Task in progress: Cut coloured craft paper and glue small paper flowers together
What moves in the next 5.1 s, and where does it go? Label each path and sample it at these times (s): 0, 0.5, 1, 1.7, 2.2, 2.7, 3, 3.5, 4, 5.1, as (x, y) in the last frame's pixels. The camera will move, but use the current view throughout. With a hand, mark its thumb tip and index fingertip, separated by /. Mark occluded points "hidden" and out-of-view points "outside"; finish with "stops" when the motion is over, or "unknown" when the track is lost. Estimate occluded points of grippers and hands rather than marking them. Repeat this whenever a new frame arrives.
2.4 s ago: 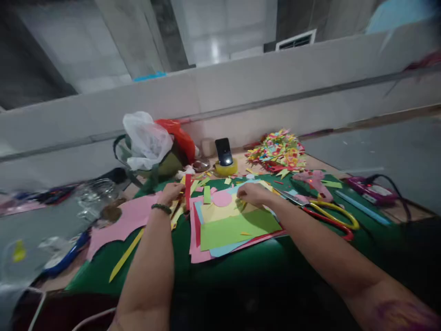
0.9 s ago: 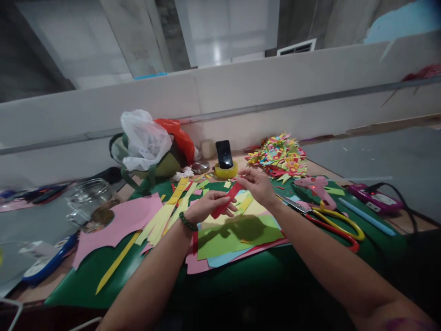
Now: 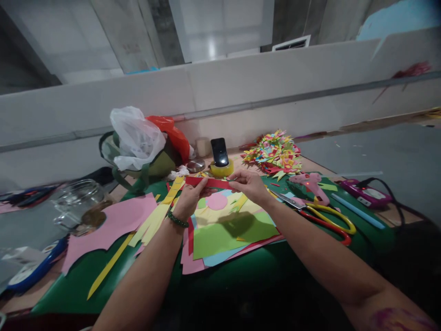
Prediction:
red paper strip: (209, 183) (213, 187) (209, 185) (212, 198) (220, 201) (210, 212) (209, 212) (217, 204) (222, 201) (223, 200)
left hand: (211, 176)/(212, 181) (211, 179)/(210, 186) (213, 182)/(212, 181) (215, 191)/(216, 191) (224, 207)/(222, 211) (223, 198)/(226, 215) (225, 199)/(224, 213) (229, 202)/(224, 212) (232, 202)/(229, 208) (226, 203)/(223, 210)
right hand: (227, 184)/(229, 180) (235, 193)/(222, 187) (233, 201)/(221, 192) (228, 201)/(229, 201) (224, 197)/(229, 198) (224, 202)/(221, 202) (224, 202)/(220, 203) (224, 197)/(223, 200) (227, 199)/(225, 198) (229, 197)/(229, 194)

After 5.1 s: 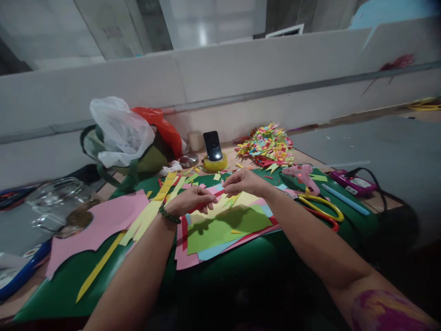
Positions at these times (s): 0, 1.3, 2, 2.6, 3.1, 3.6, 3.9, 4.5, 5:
red paper strip: (216, 195) (213, 201) (217, 200) (215, 203) (218, 200) (217, 199) (218, 199) (215, 198) (212, 204)
right hand: (222, 192)/(222, 188) (220, 194)/(226, 195) (221, 197)/(226, 197) (218, 202)/(224, 202) (221, 201)/(225, 200) (222, 198)/(225, 198) (223, 195)/(227, 195) (223, 194)/(228, 195) (216, 202)/(221, 203)

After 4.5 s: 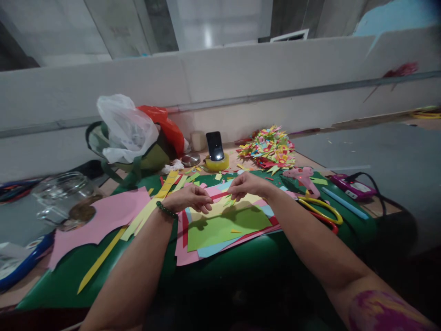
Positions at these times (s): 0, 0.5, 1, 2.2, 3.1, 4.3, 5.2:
red paper strip: (216, 197) (214, 203) (218, 199) (216, 195) (194, 180) (199, 177) (196, 176)
scissors with red and yellow handles: (304, 205) (304, 205) (304, 205) (304, 205) (304, 205) (304, 205) (326, 199)
left hand: (216, 200)/(212, 204) (225, 200)/(223, 209) (221, 201)/(220, 207) (218, 200)/(214, 204) (214, 180)/(213, 179) (216, 178)/(214, 182) (215, 179)/(215, 182)
right hand: (225, 193)/(229, 194) (217, 201)/(222, 202) (222, 196)/(228, 197) (225, 191)/(227, 188) (214, 192)/(215, 179) (226, 175)/(225, 172) (314, 202)/(307, 182)

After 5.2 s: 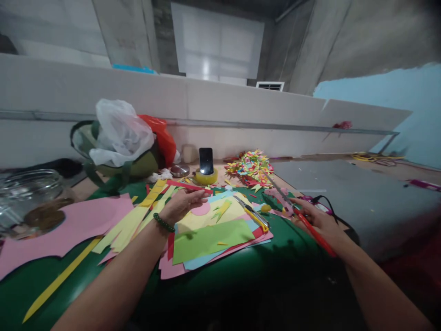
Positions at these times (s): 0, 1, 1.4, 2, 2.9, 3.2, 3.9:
red paper strip: (189, 187) (198, 191) (198, 192) (197, 193) (196, 192) (197, 188) (210, 192)
scissors with red and yellow handles: (298, 214) (248, 230) (247, 230) (244, 230) (251, 228) (276, 219) (280, 217)
left hand: (208, 191)/(207, 194) (216, 197)/(215, 200) (216, 197)/(217, 202) (216, 198)/(218, 202) (215, 198)/(215, 204) (212, 199)/(211, 203) (217, 214)/(213, 215)
right hand: (290, 216)/(284, 200) (242, 245)/(233, 217) (246, 244)/(234, 219) (244, 241)/(231, 226) (244, 232)/(239, 219) (273, 217)/(271, 211) (204, 188)/(208, 193)

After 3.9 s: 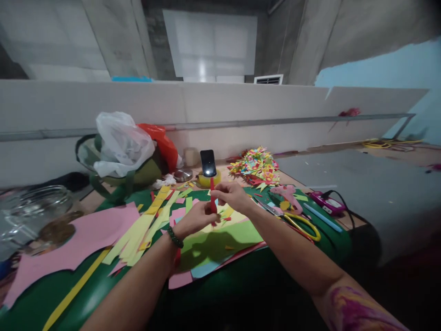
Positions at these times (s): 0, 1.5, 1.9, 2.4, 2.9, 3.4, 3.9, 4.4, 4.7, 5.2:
red paper strip: (213, 196) (215, 200) (211, 203) (208, 194) (210, 193) (205, 188) (217, 196) (215, 195) (217, 198) (218, 199)
left hand: (222, 218)/(217, 219) (217, 205)/(217, 210) (215, 204)/(216, 210) (213, 201)/(211, 203) (213, 201)/(209, 201) (206, 194)/(202, 196) (218, 201)/(210, 205) (219, 203)/(209, 203) (219, 204)/(213, 202) (220, 203)/(217, 206)
right hand: (205, 192)/(211, 197) (213, 192)/(217, 187) (216, 188)/(222, 184) (224, 193)/(229, 194) (231, 211)/(233, 203) (226, 189)/(225, 188) (218, 197)/(216, 190) (218, 194)/(217, 190) (214, 195)/(216, 185) (214, 197)/(216, 188)

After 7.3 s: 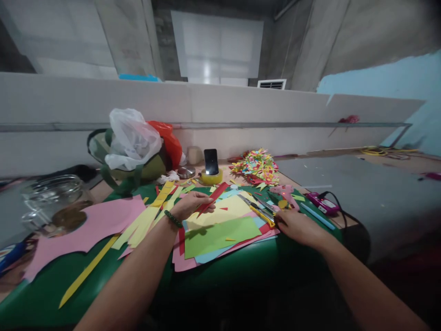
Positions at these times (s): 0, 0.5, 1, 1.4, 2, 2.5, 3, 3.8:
red paper strip: (214, 197) (212, 196) (214, 195) (218, 198) (222, 202) (222, 202) (219, 203) (232, 204)
scissors with red and yellow handles: (271, 212) (281, 216) (290, 205) (268, 223) (263, 223) (261, 223) (269, 215) (278, 209)
left hand: (216, 199)/(213, 203) (214, 199)/(211, 203) (216, 199)/(214, 203) (219, 201)/(217, 207) (223, 205)/(221, 212) (223, 205)/(221, 210) (222, 203)/(220, 208) (239, 210)/(234, 215)
right hand: (279, 218)/(276, 220) (290, 225)/(283, 212) (286, 220)/(278, 191) (267, 241)/(254, 211) (257, 242)/(249, 213) (255, 242)/(248, 214) (258, 213)/(256, 208) (232, 205)/(235, 196)

